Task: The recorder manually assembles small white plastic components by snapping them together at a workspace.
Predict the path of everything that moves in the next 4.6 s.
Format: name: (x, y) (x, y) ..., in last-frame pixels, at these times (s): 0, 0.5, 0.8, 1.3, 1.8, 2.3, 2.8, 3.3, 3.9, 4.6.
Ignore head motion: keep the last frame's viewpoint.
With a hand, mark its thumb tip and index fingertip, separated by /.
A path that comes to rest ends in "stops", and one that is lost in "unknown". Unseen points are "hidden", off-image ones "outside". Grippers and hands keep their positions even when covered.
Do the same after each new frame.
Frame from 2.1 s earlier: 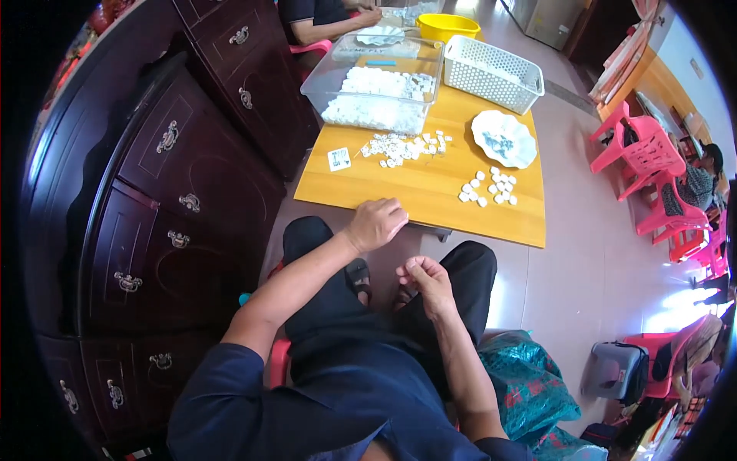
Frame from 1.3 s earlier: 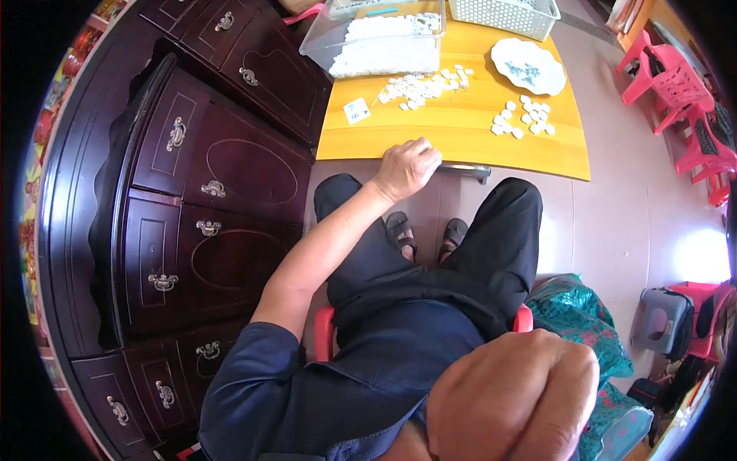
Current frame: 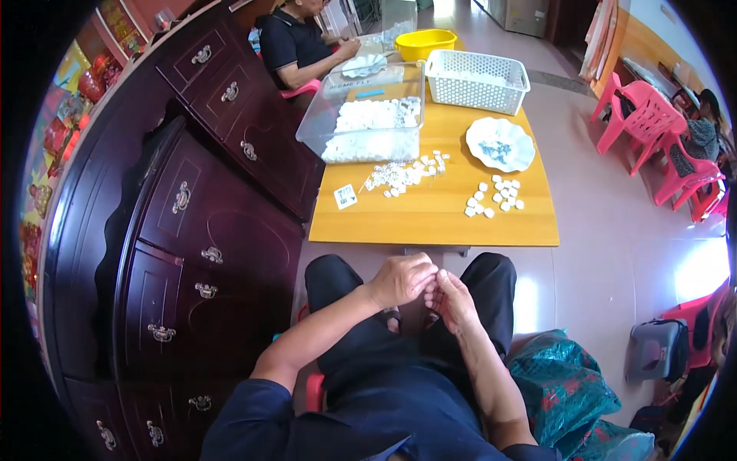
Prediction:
left hand: (432, 277)/(433, 272) (425, 204)/(425, 186) (426, 199)/(427, 183) (427, 243)/(422, 219) (417, 246)/(417, 241) (421, 273)/(425, 270) (421, 276)/(424, 271) (422, 275)/(425, 270) (425, 276)/(428, 271) (395, 209)/(393, 191)

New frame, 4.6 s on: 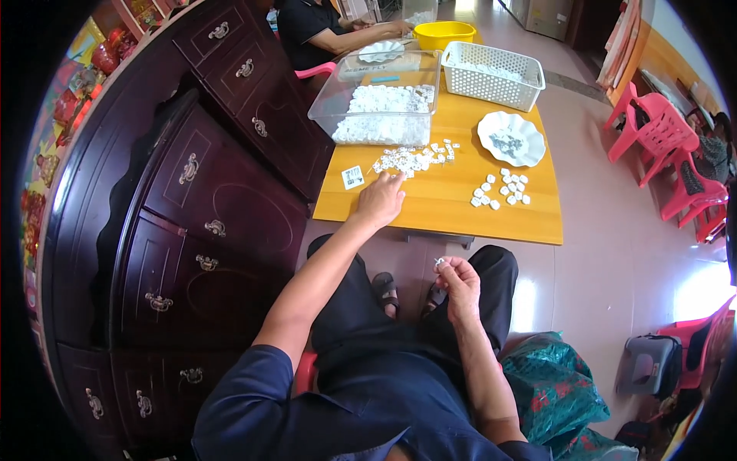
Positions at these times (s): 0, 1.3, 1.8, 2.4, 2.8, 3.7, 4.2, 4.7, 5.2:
small white plastic base piece: (439, 263) (442, 262) (459, 259) (450, 261) (430, 268) (427, 269) (426, 268) (434, 268) (437, 268)
small white plastic cap: hidden (418, 240) (454, 306) (434, 283) (417, 259) (422, 268) (426, 267) (434, 267) (437, 268)
left hand: (402, 193)/(402, 176) (418, 236)/(422, 237) (453, 307)/(457, 301) (435, 286)/(441, 279) (416, 265)/(420, 253) (420, 272)/(426, 262) (427, 279)/(433, 251) (435, 274)/(437, 260) (437, 272)/(440, 261)
right hand: (444, 263)/(441, 262) (446, 262)/(443, 261) (462, 260)/(459, 259) (453, 261)/(451, 259) (436, 267)/(434, 265) (432, 270)/(430, 268) (431, 269)/(426, 269) (446, 265)/(436, 265) (445, 267)/(436, 269)

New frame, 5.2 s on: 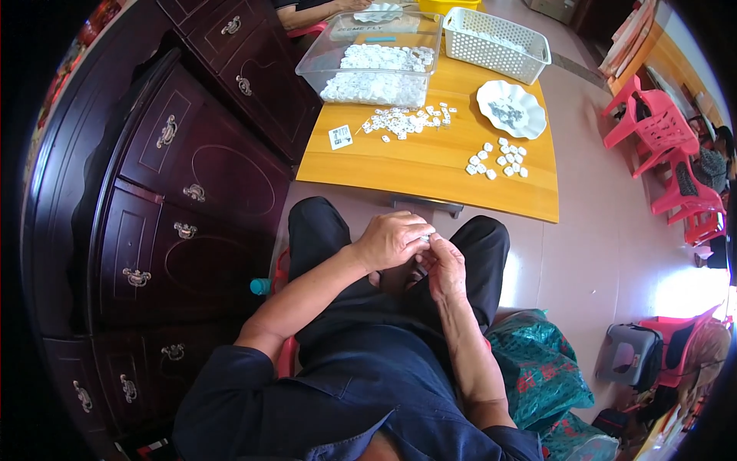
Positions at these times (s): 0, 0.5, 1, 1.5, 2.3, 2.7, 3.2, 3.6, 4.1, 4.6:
small white plastic base piece: (427, 237) (428, 233) (455, 206) (478, 181) stops
left hand: (427, 241)/(430, 230) (429, 237)/(430, 228) (450, 178)/(449, 167) (434, 141)/(437, 127) (417, 198)/(415, 189) (404, 173)/(400, 172) (388, 157)/(385, 155) (407, 183)/(405, 182) (430, 231)/(431, 228) (436, 226)/(437, 224)

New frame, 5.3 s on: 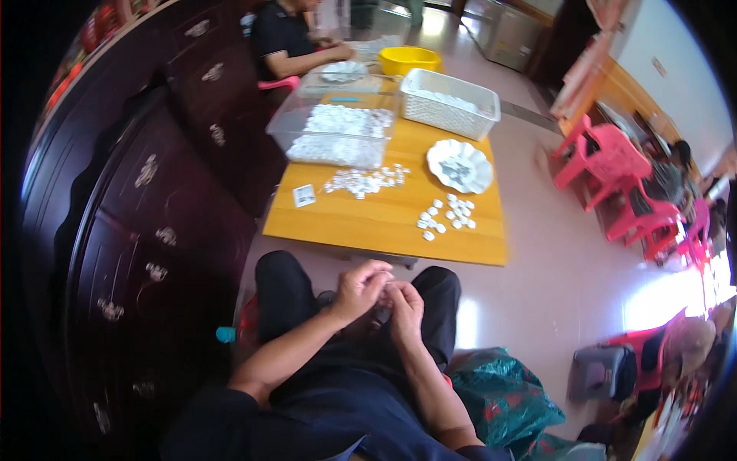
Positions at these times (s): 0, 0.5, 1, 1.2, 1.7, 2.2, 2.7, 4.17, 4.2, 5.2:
small white plastic base piece: hidden hidden hidden hidden hidden (370, 286) (379, 287) (377, 288) (377, 288) (388, 282)
left hand: (383, 275)/(386, 269) (368, 280)/(374, 270) (369, 283)/(375, 273) (372, 283)/(374, 277) (371, 281)/(369, 282) (365, 283)/(366, 282) (371, 281)/(368, 279) (372, 282)/(370, 281) (372, 283)/(370, 281) (374, 237)/(374, 218)
right hand: (390, 286)/(385, 286) (375, 283)/(370, 285) (375, 283)/(368, 292) (377, 281)/(370, 290) (377, 283)/(373, 284) (375, 287)/(372, 282) (382, 288)/(379, 283) (381, 289)/(379, 285) (381, 289)/(379, 285) (392, 282)/(390, 279)

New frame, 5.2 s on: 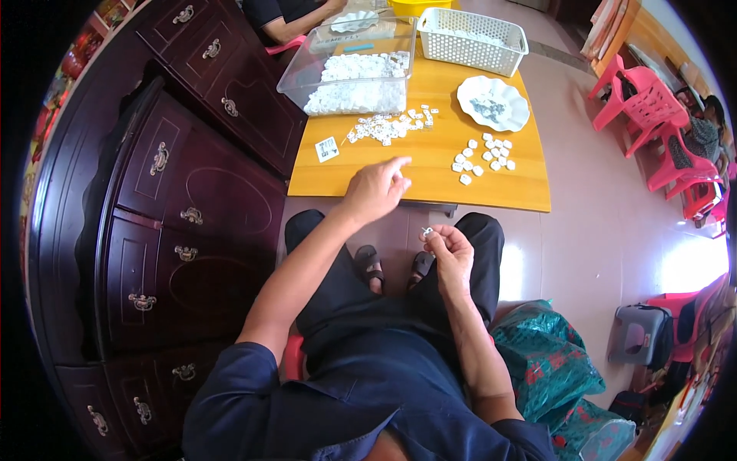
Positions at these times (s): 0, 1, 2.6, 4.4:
small white plastic base piece: (427, 233) (418, 231) (411, 235) (412, 242)
small white plastic cap: hidden hidden (385, 227) (401, 238)
left hand: (409, 185)/(408, 164) (403, 168)/(403, 159) (388, 233)/(389, 223) (399, 243)/(406, 233)
right hand: (432, 233)/(429, 229) (423, 233)/(420, 229) (418, 236)/(414, 233) (417, 243)/(413, 239)

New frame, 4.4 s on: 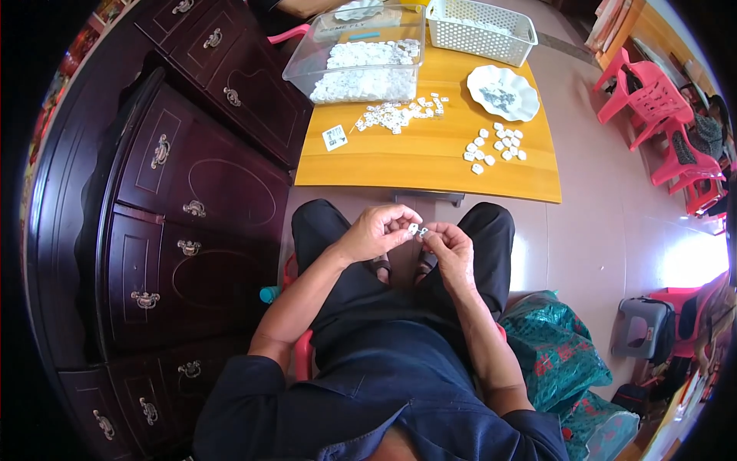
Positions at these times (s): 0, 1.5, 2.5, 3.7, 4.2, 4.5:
small white plastic base piece: (423, 232) (418, 233) (425, 230) hidden (462, 143) (462, 143)
small white plastic cap: (412, 228) (416, 232) (425, 230) hidden (462, 143) (462, 143)
left hand: (410, 233)/(417, 223) (413, 235)/(423, 227) (428, 237)/(431, 221) (469, 158)/(471, 147) (437, 133)/(434, 121) (428, 138)/(424, 137)
right hand: (428, 233)/(424, 229) (423, 234)/(419, 234) (438, 227)/(427, 231) stops

